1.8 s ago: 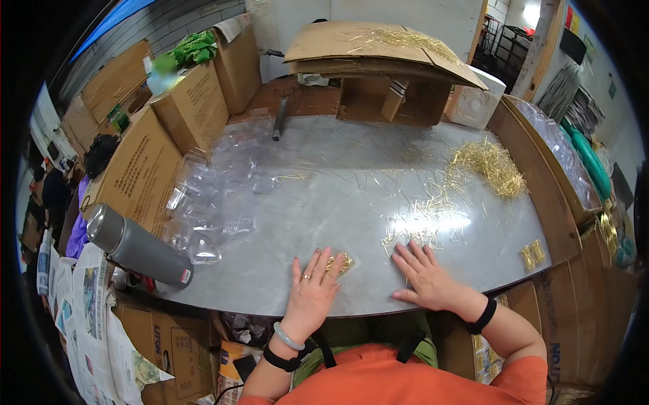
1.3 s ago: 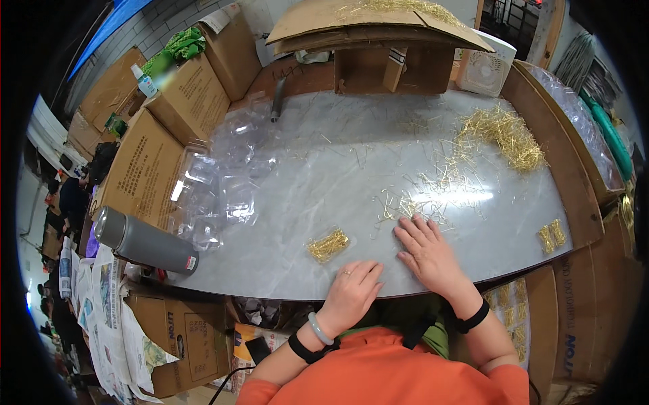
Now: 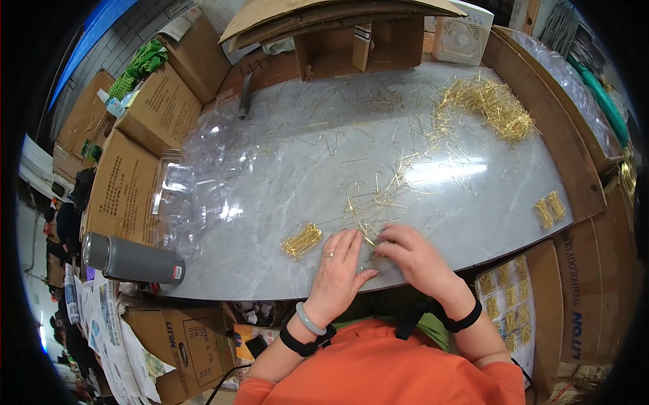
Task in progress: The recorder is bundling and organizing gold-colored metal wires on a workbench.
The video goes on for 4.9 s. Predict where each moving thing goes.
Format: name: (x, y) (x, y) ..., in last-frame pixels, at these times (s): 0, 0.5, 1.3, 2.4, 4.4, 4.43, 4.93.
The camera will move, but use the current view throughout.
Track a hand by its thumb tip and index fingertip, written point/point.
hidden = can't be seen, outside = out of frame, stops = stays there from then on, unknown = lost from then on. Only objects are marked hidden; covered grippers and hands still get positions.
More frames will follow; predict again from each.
bundle of gold wires: (373, 237) (376, 250) (383, 258) (371, 257) (375, 262) (375, 262) (363, 260)
left hand: (372, 273)/(358, 235) (382, 274)/(373, 229) (380, 273)/(379, 241) (361, 277)/(359, 228) (366, 274)/(365, 233) (367, 274)/(363, 232) (354, 275)/(346, 246)
right hand: (391, 261)/(381, 247) (387, 267)/(379, 244) (393, 255)/(388, 235) (386, 273)/(378, 231) (381, 272)/(374, 245) (380, 273)/(374, 245) (377, 277)/(370, 247)

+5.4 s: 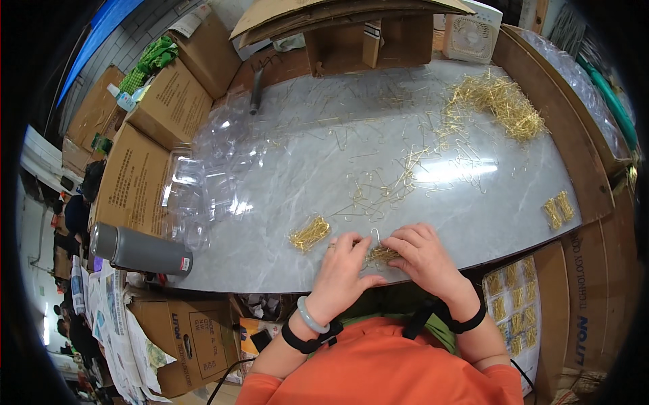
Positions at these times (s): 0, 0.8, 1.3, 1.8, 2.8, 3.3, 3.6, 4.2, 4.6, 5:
bundle of gold wires: (379, 255) (392, 254) (399, 250) (380, 259) (397, 253) (401, 252) (398, 251) (391, 249) (393, 244) (395, 240)
left hand: (379, 275)/(369, 237) (392, 269)/(391, 239) (387, 268)/(388, 236) (383, 268)/(372, 216) (386, 270)/(387, 236) (386, 267)/(392, 235) (385, 266)/(391, 233) (388, 273)/(382, 235) (387, 264)/(384, 232) (224, 197)/(206, 192)
right hand: (394, 266)/(386, 237) (402, 265)/(400, 227) (411, 260)/(411, 228) (387, 268)/(378, 234) (404, 270)/(402, 233) (400, 264)/(403, 228) (400, 265)/(395, 235) (403, 260)/(396, 240) (407, 262)/(398, 241) (414, 245)/(404, 230)

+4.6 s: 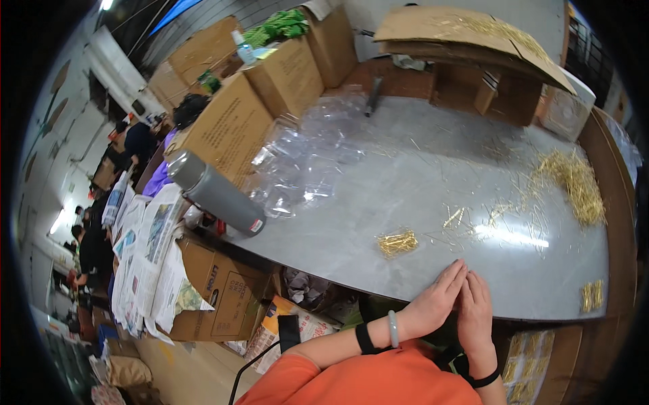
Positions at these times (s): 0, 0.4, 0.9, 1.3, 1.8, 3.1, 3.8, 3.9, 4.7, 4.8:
clear plastic tray: (320, 185) (309, 182) (328, 197) (347, 239) (396, 335) (450, 282) stops
left hand: (448, 292)/(457, 263) (320, 179)/(304, 168) (341, 213)/(339, 199) (336, 240)/(323, 227) (386, 323)/(386, 314) (441, 298)/(445, 269) (439, 298)/(445, 273) (439, 300)/(446, 273) (441, 304)/(445, 278) (441, 305)/(445, 276)
right hand: (463, 297)/(464, 276) (474, 285)/(472, 267) (476, 286)/(474, 269) (472, 286)/(472, 270) (465, 291)/(464, 274) (472, 287)/(475, 271) (461, 296)/(466, 284) (457, 298)/(462, 286) (458, 291)/(464, 282) (459, 289)/(466, 281)

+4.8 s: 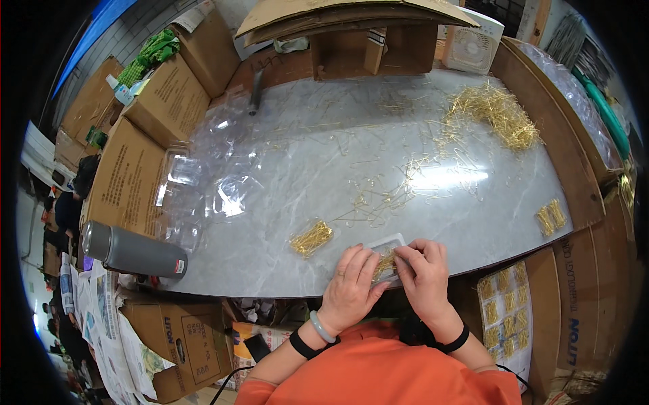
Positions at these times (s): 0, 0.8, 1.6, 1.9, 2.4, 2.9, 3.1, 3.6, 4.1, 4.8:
bundle of gold wires: (383, 262) (386, 264) (327, 251) (317, 245) stops
clear plastic tray: (382, 260) (383, 263) (323, 251) (318, 245) stops
bundle of gold wires: hidden hidden hidden hidden (408, 219) (400, 237) (382, 248) (391, 253) (384, 250) (385, 256)
left hand: (384, 283)/(376, 255) (383, 286)/(379, 254) (334, 271)/(326, 245) (350, 293)/(349, 273) (384, 278)/(377, 241) (387, 272)/(374, 228) (387, 274)/(373, 229) (388, 270)/(385, 234) (379, 264)/(378, 235) (391, 275)/(371, 235)
right hand: (397, 262)/(401, 252) (392, 276)/(392, 247) (385, 270)/(391, 230) (389, 240)/(396, 212) (408, 247)/(406, 228) (405, 256)/(408, 230) (398, 266)/(390, 244) (397, 254)/(394, 235) (385, 260)/(391, 235) (393, 264)/(394, 239)

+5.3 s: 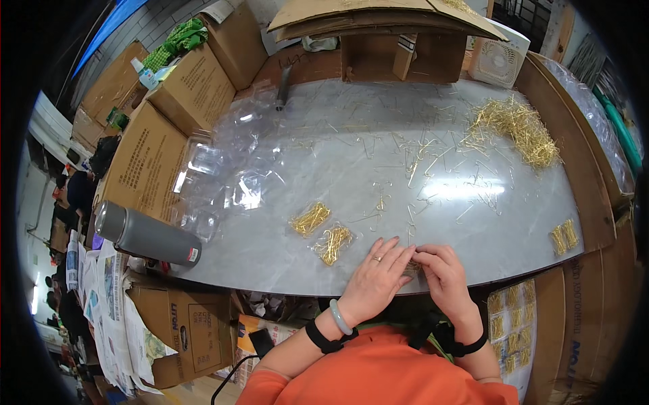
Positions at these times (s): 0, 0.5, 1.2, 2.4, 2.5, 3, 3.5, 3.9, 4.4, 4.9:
bundle of gold wires: (413, 266) (407, 266) (414, 260) (397, 270) (405, 267) (401, 271) (409, 262) (414, 261) (437, 256) (419, 262)
left hand: (407, 280)/(411, 244) (406, 279)/(400, 236) (408, 283)/(405, 241) (400, 292)/(394, 229) (400, 287)/(400, 227) (380, 287)/(369, 254) (387, 273)/(383, 252) (401, 281)/(400, 237) (408, 274)/(417, 247) (401, 272)/(411, 236)
right hand: (422, 268)/(415, 256) (416, 252)/(411, 237) (430, 248)/(420, 227) (402, 284)/(395, 249) (407, 281)/(401, 254) (406, 279)/(403, 252) (408, 272)/(409, 248) (412, 265)/(410, 244) (445, 270)/(443, 250) (418, 271)/(418, 245)

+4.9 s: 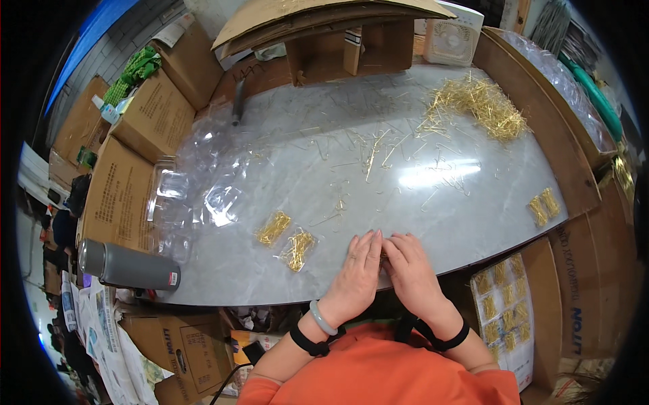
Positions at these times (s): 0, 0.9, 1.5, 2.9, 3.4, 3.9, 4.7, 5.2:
bundle of gold wires: (298, 249) (298, 249) (330, 286) (351, 291) (355, 281) (360, 277) (356, 280) (361, 283)
clear plastic tray: (298, 249) (298, 249) (329, 284) (350, 290) (355, 277) (358, 273) (356, 279) (360, 282)
left hand: (374, 269)/(377, 232) (289, 269)/(287, 272) (313, 285)/(316, 287) (333, 288)/(339, 262) (336, 281)/(338, 253) (356, 287)/(344, 252) (347, 278)/(346, 254) (350, 276)/(355, 257)
right hand: (391, 265)/(387, 239) (407, 258)/(397, 239) (352, 283)/(344, 264) (354, 294)/(362, 270) (369, 283)/(373, 251) (374, 281)/(384, 259) (369, 290)/(370, 261) (381, 269)/(387, 262)

